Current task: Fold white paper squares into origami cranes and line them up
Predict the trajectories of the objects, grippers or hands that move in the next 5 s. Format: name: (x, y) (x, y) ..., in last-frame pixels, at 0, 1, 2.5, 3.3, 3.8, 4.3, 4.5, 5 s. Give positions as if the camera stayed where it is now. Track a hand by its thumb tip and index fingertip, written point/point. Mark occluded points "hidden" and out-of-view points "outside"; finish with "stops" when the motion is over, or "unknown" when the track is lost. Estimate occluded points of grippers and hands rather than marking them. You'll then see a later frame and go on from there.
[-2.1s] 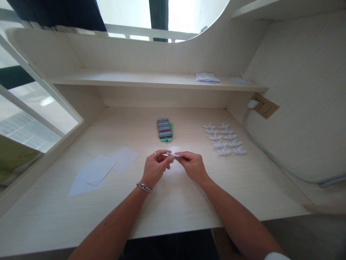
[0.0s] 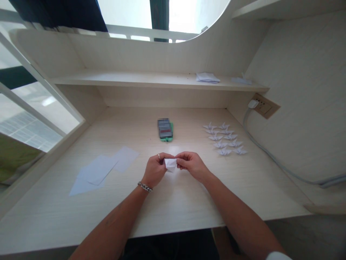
partly folded white origami paper: (171, 164) (165, 156) (173, 160) (169, 158) (164, 154) stops
left hand: (174, 162)/(175, 160) (169, 155)/(169, 157) (175, 161)/(178, 154) (171, 156)/(171, 150) (164, 155)/(165, 146) (167, 149)/(162, 148) stops
right hand: (176, 160)/(175, 159) (179, 154)/(177, 151) (176, 159)/(175, 156) (171, 160)/(172, 160) (169, 162)/(172, 161) (171, 157)/(171, 155) stops

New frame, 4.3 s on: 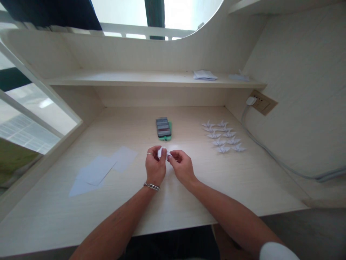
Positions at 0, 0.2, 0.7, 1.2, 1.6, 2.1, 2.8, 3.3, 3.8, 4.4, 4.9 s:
partly folded white origami paper: (163, 153) (164, 153) (164, 153) (165, 155) (171, 159) (172, 157) (176, 157) (173, 157) (174, 162) (176, 162) (174, 156)
left hand: (166, 149)/(161, 148) (167, 148)/(161, 148) (166, 148)/(161, 146) (168, 151)/(166, 147) (171, 160)/(174, 149) (175, 158)/(174, 156) (174, 157)/(172, 157) (174, 156)/(171, 158) (178, 161)/(175, 165) (177, 162)/(175, 165) (176, 158)/(172, 153)
right hand: (169, 156)/(170, 154) (171, 155)/(172, 153) (170, 154)/(169, 154) (169, 163)/(169, 160) (175, 157)/(172, 153) (173, 158)/(172, 155) (173, 157)/(174, 158) (173, 155)/(170, 157) (173, 158)/(173, 157) (179, 148)/(174, 151) (174, 155)/(172, 154)

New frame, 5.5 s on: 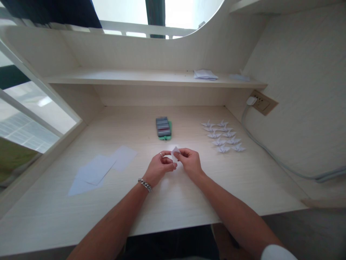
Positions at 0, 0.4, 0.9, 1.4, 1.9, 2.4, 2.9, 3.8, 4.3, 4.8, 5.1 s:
left hand: (179, 166)/(174, 155) (173, 159)/(171, 151) (176, 160)/(173, 158) (173, 159)/(173, 162) (172, 158)/(171, 163) (170, 156)/(168, 162) (172, 154)/(170, 159) (171, 158)/(168, 158) (171, 157)/(169, 156) (173, 157)/(172, 156) (173, 157)/(172, 155)
right hand: (174, 152)/(174, 152) (174, 154)/(174, 152) (173, 157)/(177, 155) (174, 156)/(175, 158) (174, 155)/(175, 158) (172, 159)/(172, 152) (175, 154)/(172, 152) (170, 163)/(171, 157) (173, 157)/(173, 156) (173, 155)/(174, 155) (173, 154)/(174, 154)

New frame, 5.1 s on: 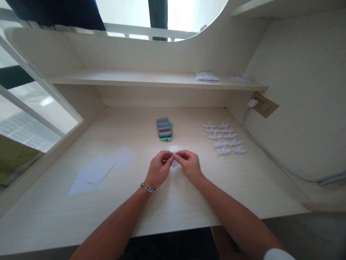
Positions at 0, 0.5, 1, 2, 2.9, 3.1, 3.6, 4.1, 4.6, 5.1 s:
left hand: (174, 158)/(173, 156) (174, 158)/(170, 149) (177, 162)/(174, 153) (170, 154)/(169, 159) (169, 155)/(170, 152) (171, 156)/(171, 153) (172, 158)/(172, 154) (170, 154)/(169, 152) stops
right hand: (174, 155)/(175, 155) (173, 156)/(177, 155) (174, 157)/(179, 153) (169, 163)/(170, 162) (173, 159)/(171, 155) (172, 160)/(171, 156) (171, 161)/(172, 157) (176, 159)/(176, 159) (173, 161)/(176, 160) (174, 160)/(176, 155)

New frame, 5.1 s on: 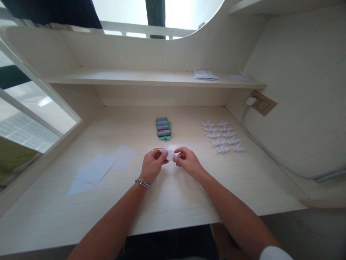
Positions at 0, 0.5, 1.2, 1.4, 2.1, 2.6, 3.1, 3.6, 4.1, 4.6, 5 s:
left hand: (170, 152)/(168, 152) (175, 159)/(170, 153) (169, 154)/(169, 150) (169, 154)/(169, 151) (173, 156)/(169, 152) (172, 157)/(171, 159) (173, 156)/(170, 162) (175, 158)/(172, 159) (173, 157)/(171, 154) stops
right hand: (173, 158)/(175, 154) (172, 156)/(175, 159) (175, 156)/(175, 156) (175, 156)/(174, 156) (172, 154)/(171, 159) (171, 158)/(172, 163) (171, 157)/(174, 162) (174, 153)/(176, 157) (173, 156)/(174, 157) (175, 155)/(176, 153) (173, 157)/(173, 155)

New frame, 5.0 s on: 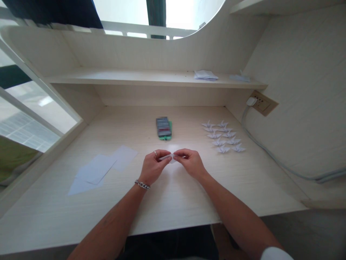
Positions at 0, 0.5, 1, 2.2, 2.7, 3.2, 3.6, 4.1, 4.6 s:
left hand: (172, 158)/(170, 155) (173, 158)/(171, 155) (173, 159)/(172, 158) (173, 159)/(172, 158) (173, 158)/(168, 153) (172, 158)/(165, 152) (171, 157)/(169, 150) (171, 157)/(166, 152) (169, 154)/(163, 150)

